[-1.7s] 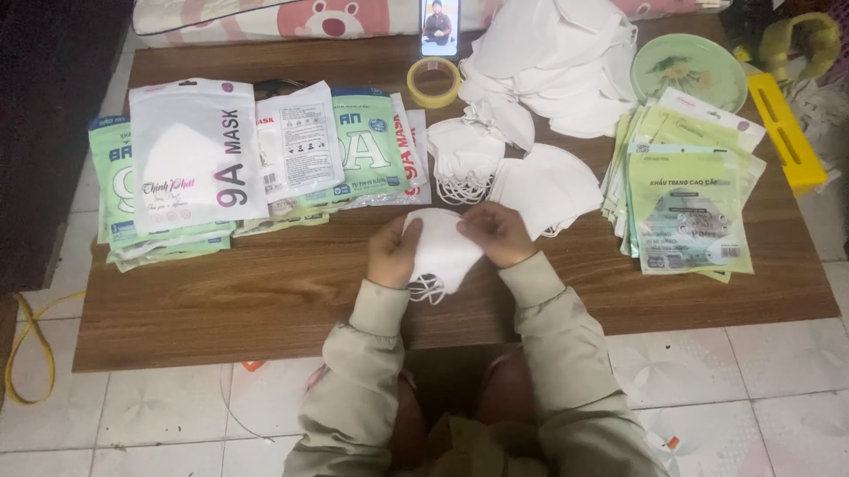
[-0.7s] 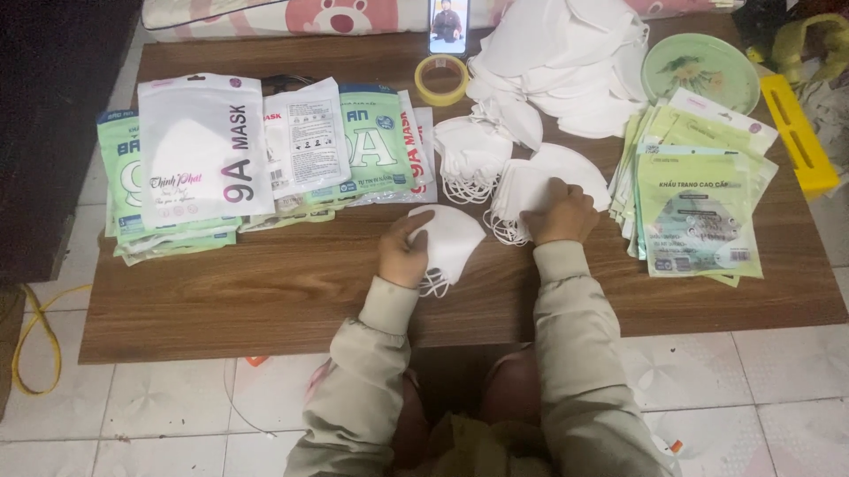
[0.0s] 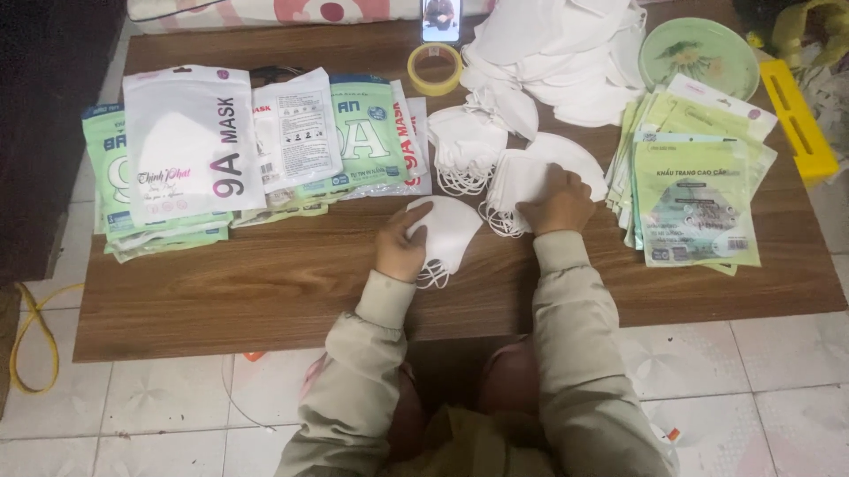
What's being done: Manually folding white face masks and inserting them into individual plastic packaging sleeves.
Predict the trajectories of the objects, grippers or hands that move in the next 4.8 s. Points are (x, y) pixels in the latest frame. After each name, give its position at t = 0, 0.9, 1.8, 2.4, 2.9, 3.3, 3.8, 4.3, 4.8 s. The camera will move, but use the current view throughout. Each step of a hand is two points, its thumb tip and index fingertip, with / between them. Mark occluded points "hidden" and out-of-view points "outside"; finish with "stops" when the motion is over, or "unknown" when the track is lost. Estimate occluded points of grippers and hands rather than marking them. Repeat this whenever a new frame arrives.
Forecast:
stack of folded white masks: (446, 236) (429, 239) (441, 246) (434, 244) (448, 254) (446, 247) (446, 247) (433, 239) (447, 250)
white face mask: (531, 179) (473, 239) hidden hidden hidden hidden hidden hidden hidden
white face mask: hidden (536, 178) (526, 185) (491, 220) (458, 249) hidden hidden hidden hidden
white face mask: hidden hidden hidden hidden (536, 183) (528, 184) (525, 185) (489, 210) (457, 245)
left hand: (421, 231)/(430, 207) (416, 209)/(418, 206) (419, 220)/(423, 216) (417, 216)/(422, 215) (429, 219)/(435, 222) (424, 216)/(428, 217) (425, 217)/(430, 218) (414, 212)/(417, 213) (421, 214)/(432, 218)
right hand: (517, 207)/(552, 168) (487, 214)/(491, 202) (522, 203)/(549, 168) (505, 199)/(513, 187) (465, 226)/(468, 218) (524, 194)/(543, 172) (528, 203)/(545, 174) (505, 196)/(510, 186) (468, 224)/(470, 220)

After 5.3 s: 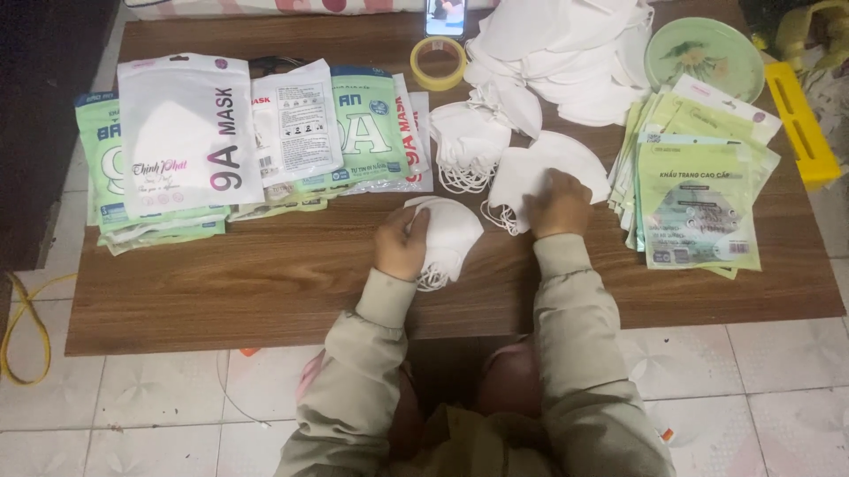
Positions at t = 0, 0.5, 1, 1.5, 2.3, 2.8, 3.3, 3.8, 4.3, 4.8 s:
white face mask: (531, 182) (520, 181) (461, 235) (455, 240) hidden hidden hidden hidden hidden hidden
white face mask: hidden hidden (542, 178) (542, 178) (533, 182) (517, 179) (455, 231) hidden hidden hidden
white face mask: hidden hidden hidden hidden hidden hidden (540, 182) (526, 182) (522, 185) (461, 228)
right hand: (528, 199)/(549, 173) (542, 179)/(548, 173) (478, 218)/(483, 208) (474, 214)/(476, 204) (530, 200)/(570, 156) (541, 173)/(546, 169) (470, 216)/(474, 206) (522, 185)/(530, 176) (541, 185)/(550, 175) (489, 205)/(493, 195)

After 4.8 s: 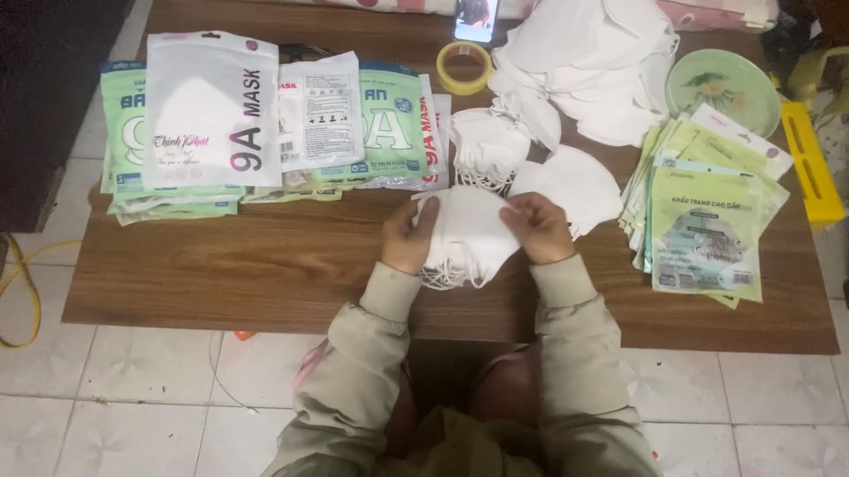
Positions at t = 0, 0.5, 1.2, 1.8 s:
left hand: (435, 202)/(438, 204) (412, 202)/(408, 188) (418, 188)/(445, 210) (431, 190)/(438, 206)
right hand: (501, 211)/(506, 201) (481, 238)/(465, 189) (464, 238)/(467, 224) (461, 235)/(467, 223)

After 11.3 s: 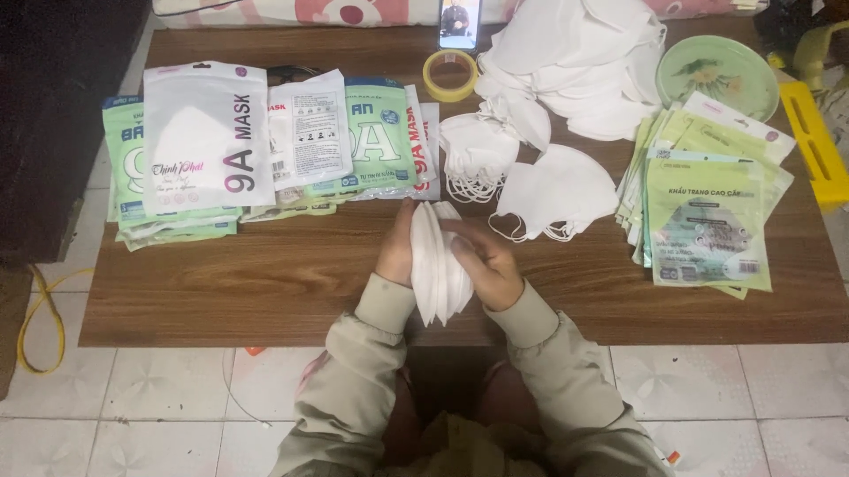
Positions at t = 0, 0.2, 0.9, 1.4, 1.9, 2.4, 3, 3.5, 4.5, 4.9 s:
stack of folded white masks: (439, 261) (440, 261) (441, 260) (455, 266) (460, 215) (464, 217) (483, 222) (348, 159) (412, 190) (513, 232)
light green plastic mask sleeve: (708, 221) (708, 221) (708, 221) (708, 221) (708, 221) (708, 221) (708, 221) (724, 220) (376, 295) (376, 295)
right hand: (454, 247)/(444, 225) (450, 257)/(450, 223) (440, 260)/(443, 221) (452, 259)/(456, 223) (465, 243)/(479, 198) (480, 237)/(486, 189) (522, 215)/(541, 184) (672, 278)/(681, 234) (493, 179)/(465, 181) (522, 234)/(527, 217)

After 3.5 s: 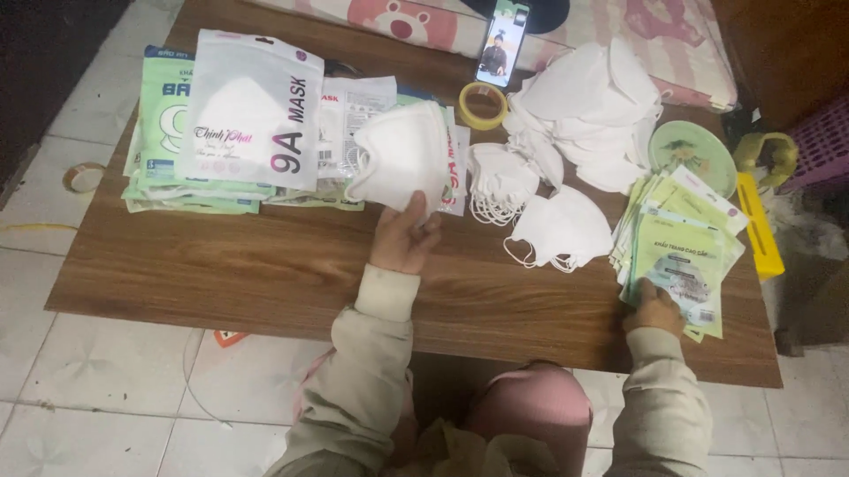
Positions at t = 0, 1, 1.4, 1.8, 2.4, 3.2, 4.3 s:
stack of folded white masks: (402, 156) (453, 196) (521, 252) (555, 197) (446, 255) (451, 271) (355, 177)
light green plastic mask sleeve: (679, 270) (444, 273) (444, 273) (448, 242) (405, 270) (401, 269) (364, 178)
left hand: (422, 191)/(418, 189) (445, 226)/(433, 207) (503, 269)/(498, 243) (487, 259)/(463, 214) (434, 265)/(425, 259) (436, 253)/(429, 246) (326, 217)/(330, 195)
right hand: (629, 317)/(638, 281) (530, 198)/(492, 199) (529, 255)/(531, 242) (555, 195)/(570, 203) (456, 259)/(458, 249) (439, 273)/(455, 261) (478, 248)/(474, 229)

